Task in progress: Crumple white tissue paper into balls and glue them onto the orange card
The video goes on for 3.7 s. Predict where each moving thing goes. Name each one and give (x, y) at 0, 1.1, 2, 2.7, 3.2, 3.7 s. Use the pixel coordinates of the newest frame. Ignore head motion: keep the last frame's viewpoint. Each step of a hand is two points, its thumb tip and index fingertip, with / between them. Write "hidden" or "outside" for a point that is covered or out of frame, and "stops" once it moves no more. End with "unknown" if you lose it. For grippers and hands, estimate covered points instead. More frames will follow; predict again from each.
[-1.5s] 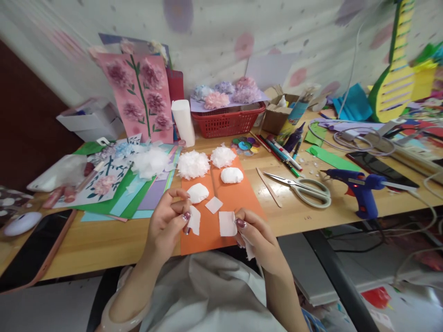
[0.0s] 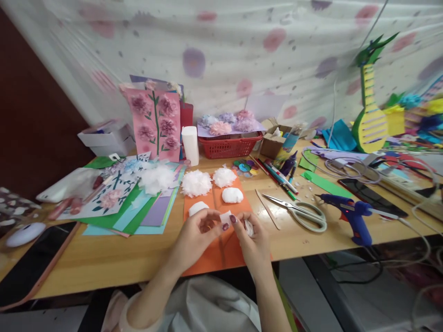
white tissue paper strip: (248, 227) (247, 278) (246, 276) (243, 275) (231, 274) (223, 270)
small white tissue square: (226, 219) (230, 244) (224, 246) (222, 244) (214, 241) (204, 232)
left hand: (228, 224)/(223, 218) (233, 252)/(225, 262) (216, 241)/(215, 256) (213, 237)/(212, 251) (214, 234)/(213, 243) (207, 220)/(201, 224)
right hand: (231, 215)/(234, 225) (229, 251)/(233, 273) (230, 249)/(233, 273) (231, 247)/(230, 268) (221, 243)/(223, 264) (209, 241)/(215, 259)

